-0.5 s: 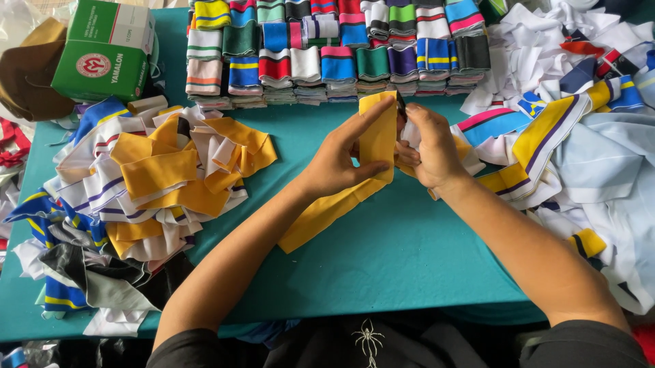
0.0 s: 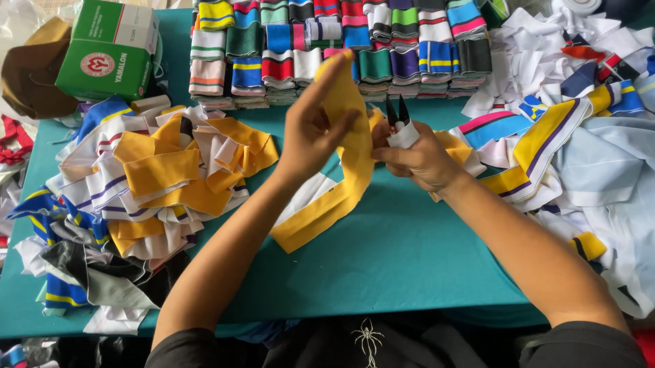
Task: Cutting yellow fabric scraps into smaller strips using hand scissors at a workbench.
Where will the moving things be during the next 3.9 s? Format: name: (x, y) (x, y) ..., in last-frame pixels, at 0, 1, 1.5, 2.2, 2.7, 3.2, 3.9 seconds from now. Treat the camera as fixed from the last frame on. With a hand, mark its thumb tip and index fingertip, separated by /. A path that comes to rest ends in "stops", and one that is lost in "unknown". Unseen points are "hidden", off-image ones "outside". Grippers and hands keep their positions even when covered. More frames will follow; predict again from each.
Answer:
small scissors with white-wrapped handle: (401, 127) (424, 113) (419, 115) (390, 128) (401, 130) (393, 150) (428, 115)
long yellow fabric strip with white edge: (353, 164) (333, 150) (202, 179) (197, 163) stops
yellow fabric piece with white stripe: (448, 147) (448, 147) (448, 147) (374, 143) (369, 153) (351, 158) (378, 163)
left hand: (357, 110)/(342, 57) (351, 104)/(346, 121) (220, 110)/(186, 127) (358, 171)/(332, 164) (341, 134)/(353, 134) (326, 115)/(347, 122) (369, 153)/(380, 156)
right hand: (373, 154)/(375, 145) (405, 108)/(409, 108) (403, 113)/(406, 114) (381, 133)/(380, 129) (381, 134)/(385, 121) (373, 172)/(378, 160) (406, 104)/(404, 113)

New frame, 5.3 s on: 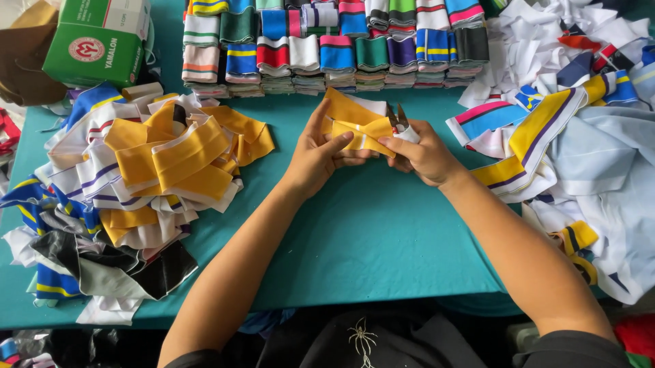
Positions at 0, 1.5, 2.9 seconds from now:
left hand: (352, 136)/(331, 101) (357, 141)/(365, 126) (359, 140)/(365, 124)

